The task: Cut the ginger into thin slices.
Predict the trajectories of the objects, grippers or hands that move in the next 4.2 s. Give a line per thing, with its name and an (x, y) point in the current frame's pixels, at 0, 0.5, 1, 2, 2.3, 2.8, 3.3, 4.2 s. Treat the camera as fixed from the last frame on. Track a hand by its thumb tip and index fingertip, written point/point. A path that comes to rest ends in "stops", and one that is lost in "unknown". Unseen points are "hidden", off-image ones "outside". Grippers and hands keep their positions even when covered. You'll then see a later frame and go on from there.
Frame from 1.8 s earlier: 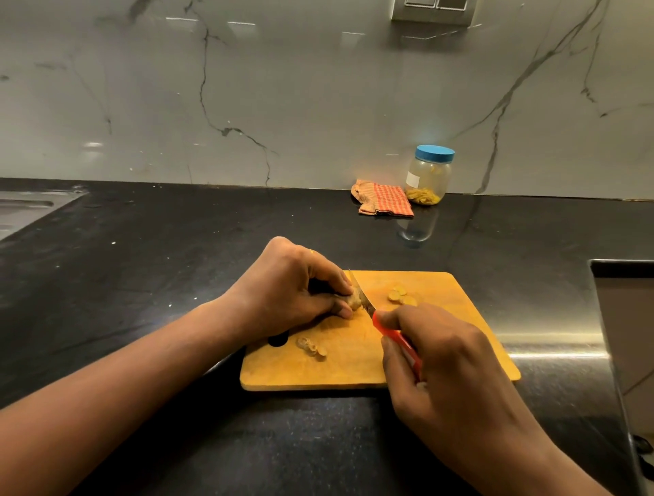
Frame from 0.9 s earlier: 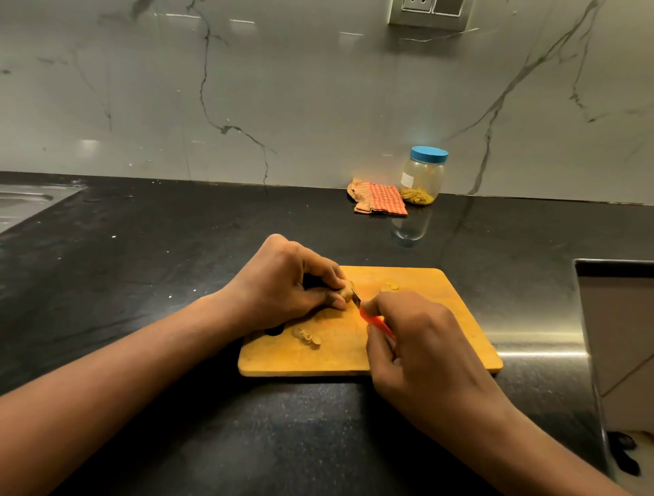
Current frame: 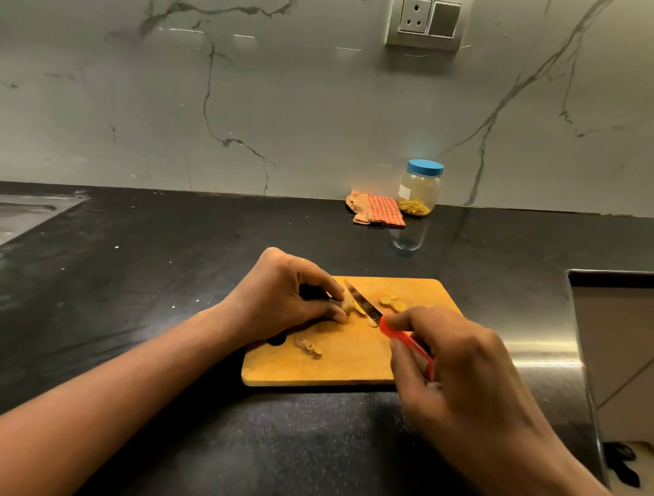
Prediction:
red-handled knife: (384, 324) (382, 327) (370, 326) (393, 340) (403, 318) (380, 326) (378, 328) (363, 320)
right hand: (385, 354)/(376, 329) (382, 361)/(372, 333) (371, 362)/(363, 340) (398, 367)/(387, 349) (405, 345)/(394, 324) (377, 356)/(369, 327) (375, 363)/(367, 336) (362, 343)/(355, 327)

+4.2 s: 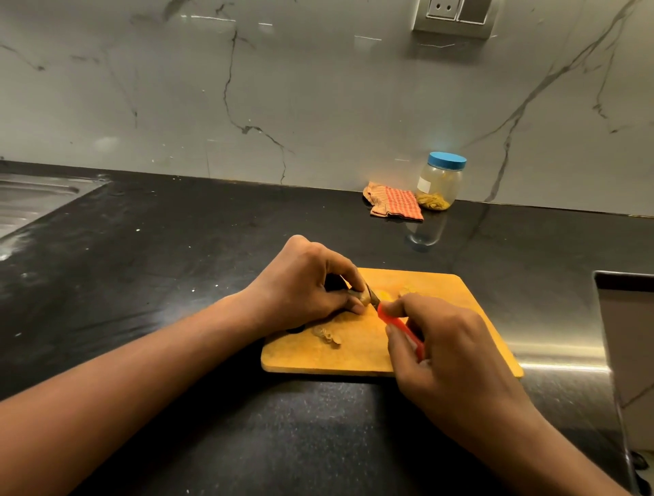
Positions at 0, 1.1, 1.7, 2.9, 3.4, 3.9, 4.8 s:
red-handled knife: (384, 312) (414, 344) (401, 321) (382, 314) (383, 327) (401, 344) (395, 320)
right hand: (382, 334)/(375, 318) (418, 371)/(403, 354) (397, 355)/(387, 328) (378, 331)/(371, 324) (380, 341)/(370, 328) (399, 369)/(391, 361) (392, 348)/(381, 324)

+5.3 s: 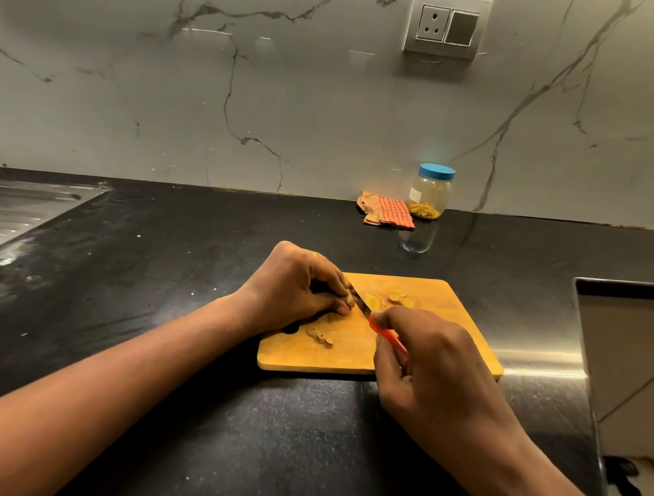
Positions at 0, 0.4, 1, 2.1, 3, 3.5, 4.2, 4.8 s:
red-handled knife: (375, 321) (369, 323) (365, 317) (396, 314) (378, 324) (367, 321) (366, 327) (366, 331)
right hand: (372, 348)/(363, 328) (368, 356)/(358, 336) (361, 325)/(351, 308) (401, 335)/(390, 321) (376, 348)/(364, 325) (359, 334)/(352, 322) (363, 359)/(356, 349) (362, 346)/(353, 338)

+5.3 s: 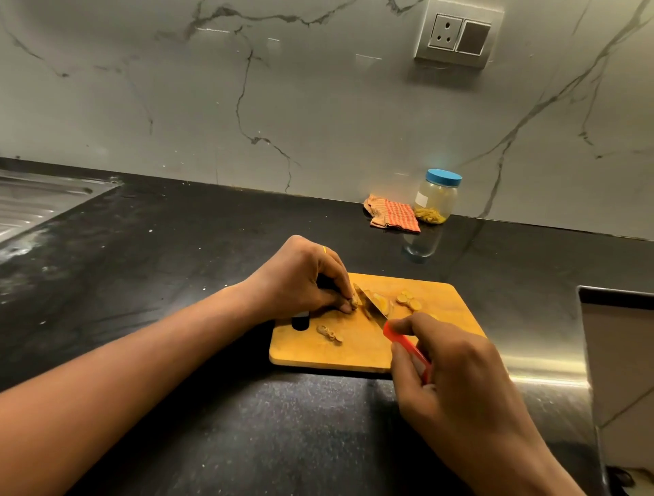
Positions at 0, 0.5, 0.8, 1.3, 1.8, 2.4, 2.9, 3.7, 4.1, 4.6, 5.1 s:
red-handled knife: (388, 328) (384, 325) (379, 324) (379, 334) (374, 327) (387, 347) (397, 325) (416, 318) (397, 332) stops
piece of ginger root: (355, 303) (354, 304) (354, 303) (353, 303) (354, 303) (352, 303) (358, 303) (348, 303) (353, 300) (351, 302) (341, 302)
left hand: (351, 305)/(352, 297) (350, 304)/(354, 296) (351, 302)/(354, 296) (349, 301)/(353, 298) (351, 303)/(353, 301) (349, 301)/(353, 298) (358, 306)/(362, 294) (348, 306)/(359, 297) (351, 307)/(355, 301) (348, 298)/(354, 292) (333, 296)/(344, 283)
right hand: (384, 360)/(376, 334) (380, 359)/(372, 331) (372, 354)/(365, 330) (375, 370)/(366, 346) (369, 351)/(361, 332) (380, 362)/(369, 346) (399, 347)/(392, 327) (417, 343)/(412, 321) (395, 364)/(390, 330) (395, 358)/(389, 328) (393, 357)/(387, 328)

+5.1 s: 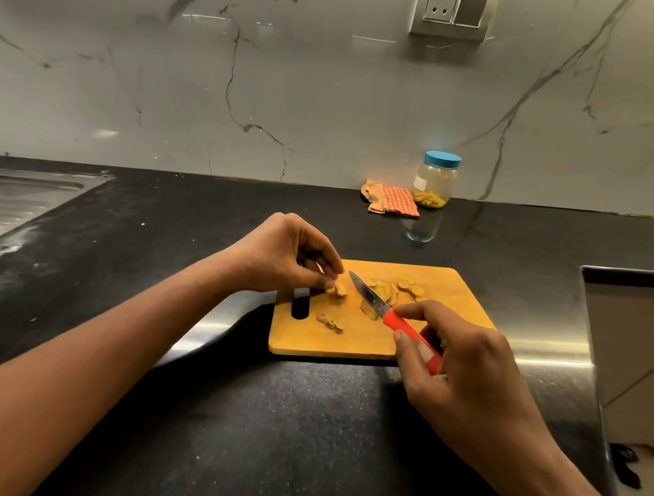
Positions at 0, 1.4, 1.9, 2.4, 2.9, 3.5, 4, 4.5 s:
red-handled knife: (389, 317) (370, 323) (354, 321) (378, 316) (375, 324) (378, 307) (401, 301) (400, 304)
piece of ginger root: (337, 289) (332, 294) (331, 294) (323, 286) (327, 285) stops
left hand: (330, 283)/(341, 270) (332, 295)/(337, 287) (333, 294)/(336, 287) (321, 283)/(330, 276) (318, 276)/(331, 271) (314, 283)/(323, 278) (329, 307)/(334, 302) (330, 284)/(342, 273)
right hand: (390, 343)/(384, 314) (366, 371)/(362, 338) (342, 336)/(335, 316) (386, 341)/(373, 323) (386, 351)/(370, 323) (402, 317)/(380, 301) (421, 323)/(403, 295) (412, 329)/(403, 303)

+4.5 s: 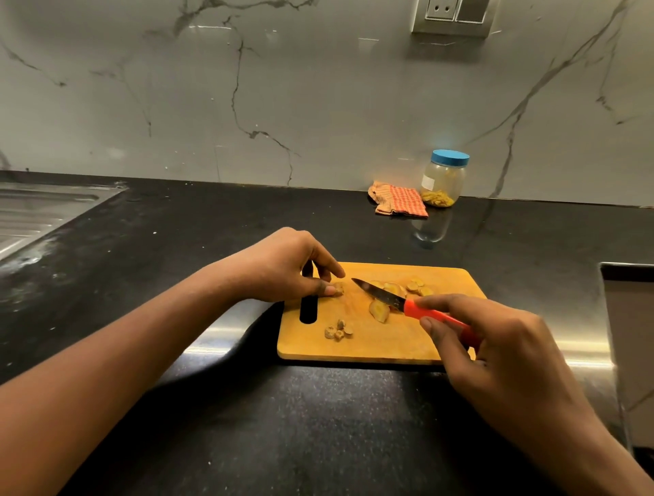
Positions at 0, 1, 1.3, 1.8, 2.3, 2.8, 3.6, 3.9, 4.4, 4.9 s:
red-handled knife: (408, 307) (403, 309) (400, 303) (387, 302) (376, 312) (372, 308) (357, 301) (358, 316) (373, 330) (393, 319)
right hand: (421, 332)/(411, 306) (418, 329)/(409, 308) (414, 325)/(409, 302) (390, 324)/(392, 296) (370, 352)/(368, 309) (370, 342)/(364, 304) (360, 350)/(351, 308) (352, 361)/(344, 315) (366, 353)/(349, 321) (396, 345)/(382, 319)

